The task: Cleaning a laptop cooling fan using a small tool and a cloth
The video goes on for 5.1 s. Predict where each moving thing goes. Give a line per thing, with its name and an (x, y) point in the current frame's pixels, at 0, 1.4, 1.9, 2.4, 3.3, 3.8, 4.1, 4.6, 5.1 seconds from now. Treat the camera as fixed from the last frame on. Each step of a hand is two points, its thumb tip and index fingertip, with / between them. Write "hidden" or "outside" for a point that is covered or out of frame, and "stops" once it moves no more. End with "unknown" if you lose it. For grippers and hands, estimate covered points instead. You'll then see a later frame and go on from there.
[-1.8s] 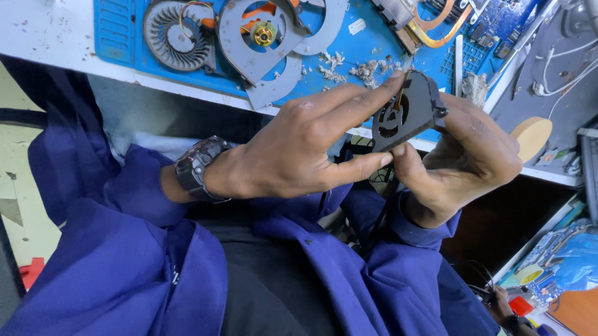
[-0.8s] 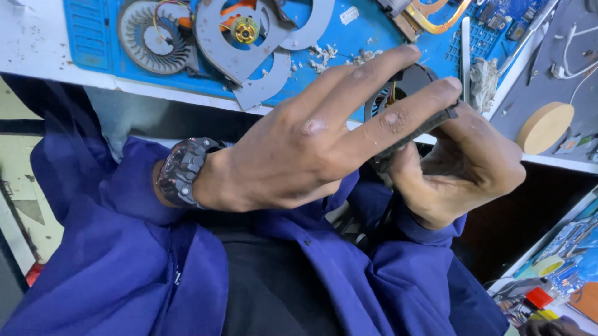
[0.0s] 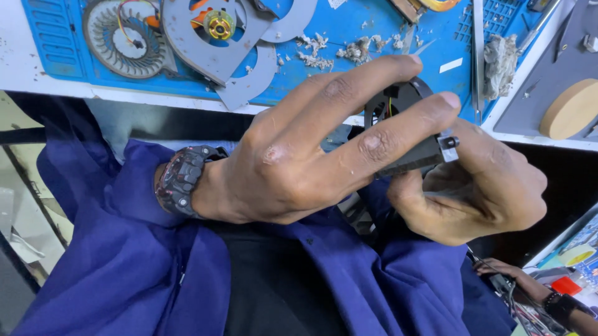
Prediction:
black and silver laptop cooling fan: (406, 119) (387, 127) (357, 103) (319, 76) (328, 57) (353, 115) (354, 114) (346, 109) (357, 132)
flat metal tweezers: (478, 56) (478, 56) (478, 56) (480, 35) (405, 172) (377, 156) (391, 137) (381, 130) (352, 136)
left hand: (425, 121)/(447, 104) (383, 183)/(410, 89) (358, 134)/(369, 66) (289, 71)/outside (340, 96)/outside (346, 184)/(313, 42) (355, 164)/(323, 72) (346, 127)/(353, 59) (343, 136)/(340, 104)
right hand: (422, 154)/(438, 117) (375, 145)/(402, 128) (372, 142)/(363, 114) (483, 66)/(488, 52) (425, 190)/(428, 163) (406, 177)/(396, 152) (405, 156)/(406, 128) (390, 143)/(389, 129) (367, 147)/(355, 139)

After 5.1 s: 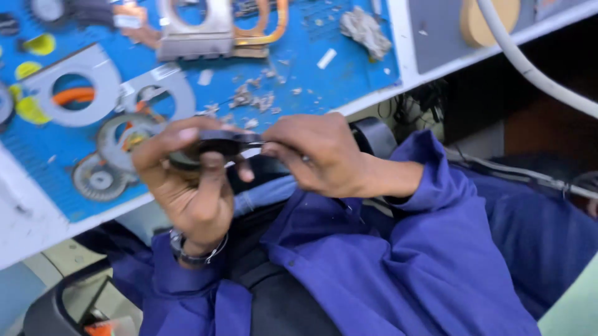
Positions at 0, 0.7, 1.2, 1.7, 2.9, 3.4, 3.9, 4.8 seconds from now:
black and silver laptop cooling fan: (217, 146) (241, 140) (222, 134) (229, 130) (205, 140) (216, 147) (199, 151) (208, 164)
flat metal tweezers: (256, 145) (283, 138) (268, 126) (270, 122) (253, 136) (255, 147) (247, 149) (259, 178)
left hand: (210, 153)/(182, 137) (232, 149)/(208, 135) (226, 146)/(200, 127) (216, 138)/(216, 117) (173, 152)/(181, 129) (176, 154)/(174, 141) (166, 161)/(158, 150) (165, 201)/(164, 182)
right hand: (266, 147)/(264, 145) (281, 141)/(276, 148) (278, 129)/(282, 125) (276, 123)/(280, 120) (271, 139)/(272, 136) (268, 149)/(260, 140) (262, 160)/(253, 143) (287, 189)/(261, 172)

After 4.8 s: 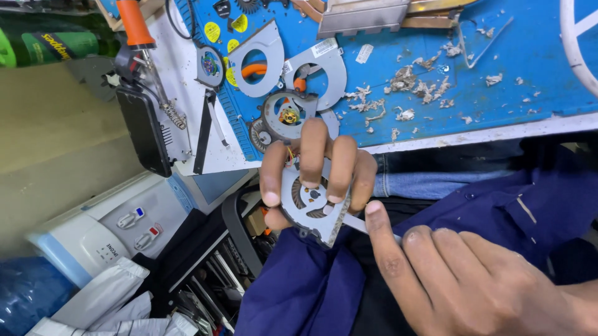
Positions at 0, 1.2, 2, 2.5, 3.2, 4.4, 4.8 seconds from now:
black and silver laptop cooling fan: (314, 199) (313, 204) (315, 205) (333, 158) (345, 152) (338, 154) (346, 132)
flat metal tweezers: (361, 225) (367, 224) (364, 223) (396, 170) (403, 161) (412, 156) (406, 135)
left hand: (269, 225)/(274, 207) (282, 230)/(275, 217) (286, 229)/(279, 216) (317, 167)/(289, 132) (310, 147)/(315, 139) (311, 145)/(317, 139) (323, 133)/(326, 111)
right hand: (395, 238)/(377, 206) (397, 233)/(383, 204) (391, 232)/(380, 203) (417, 168)/(393, 159) (422, 157)/(404, 155) (415, 157)/(413, 163) (414, 138)/(416, 140)

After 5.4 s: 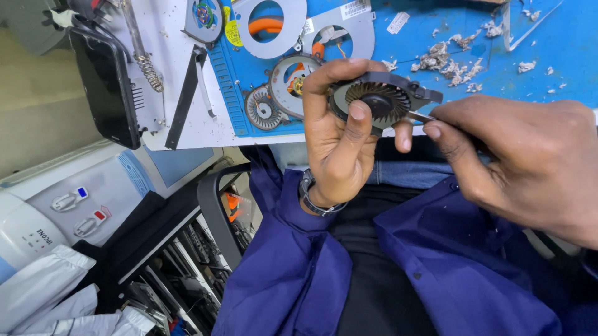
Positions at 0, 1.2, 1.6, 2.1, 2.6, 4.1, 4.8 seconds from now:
black and silver laptop cooling fan: (379, 100) (369, 121) (366, 131) (362, 124) (355, 122) (340, 123) (402, 115)
flat metal tweezers: (423, 119) (424, 120) (430, 132) (428, 124) (427, 117) (442, 115) (433, 143)
left hand: (359, 110)/(357, 72) (334, 83)/(367, 97) (338, 91)/(365, 113) (329, 92)/(368, 95) (325, 96)/(366, 106) (335, 122)/(333, 80) (349, 128)/(409, 90)
right hand: (438, 120)/(432, 121) (428, 131)/(436, 146) (437, 137)/(453, 153) (423, 127)/(429, 135) (439, 117)/(433, 119) (453, 120)/(452, 124) (418, 131)/(422, 103)

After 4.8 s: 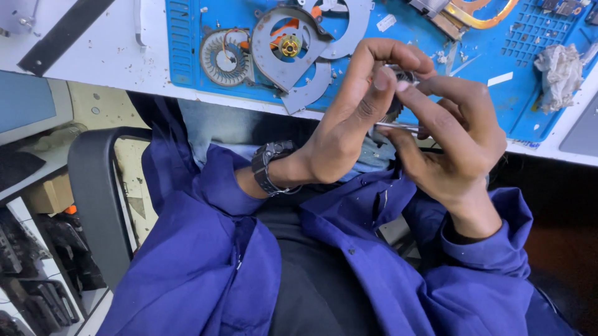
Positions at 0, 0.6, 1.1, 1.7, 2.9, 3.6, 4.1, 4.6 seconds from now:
black and silver laptop cooling fan: (397, 91) (413, 77) (397, 63) (396, 58) (406, 67) (404, 78) (397, 75) (402, 75)
flat metal tweezers: (402, 127) (508, 109) (485, 131) (443, 130) (439, 100) (441, 102) (437, 103) (434, 101)
left hand: (383, 81)/(415, 68) (397, 67)/(424, 34) (354, 28)/(413, 28) (352, 30)/(402, 14) (380, 61)/(397, 28) (375, 68)/(398, 27) (366, 48)/(397, 28) (381, 60)/(398, 29)
right hand: (389, 114)/(404, 88) (479, 118)/(488, 92) (475, 126)/(489, 111) (473, 137)/(469, 124) (460, 114)/(455, 92) (465, 126)/(455, 101) (462, 132)/(453, 103) (451, 93)/(454, 96)

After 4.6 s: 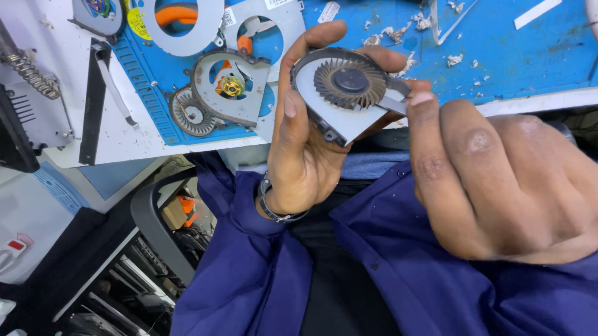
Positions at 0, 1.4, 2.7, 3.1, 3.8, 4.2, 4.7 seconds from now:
black and silver laptop cooling fan: (346, 92) (349, 100) (348, 102) (347, 94) (360, 94) stops
flat metal tweezers: (399, 107) (405, 111) (401, 108) (401, 101) (398, 109) (392, 104) (390, 99)
left hand: (292, 102)/(338, 32) (286, 102)/(330, 66) (293, 96)/(338, 78) (291, 105)/(331, 75) (302, 101)/(345, 78) (310, 98)/(342, 74) (314, 97)/(344, 78)
right hand: (417, 92)/(426, 94) (428, 116)/(431, 103) (426, 105)/(427, 108) (417, 107)/(424, 90) (423, 114)/(425, 96) (435, 131)/(422, 94) (450, 112)/(416, 112)

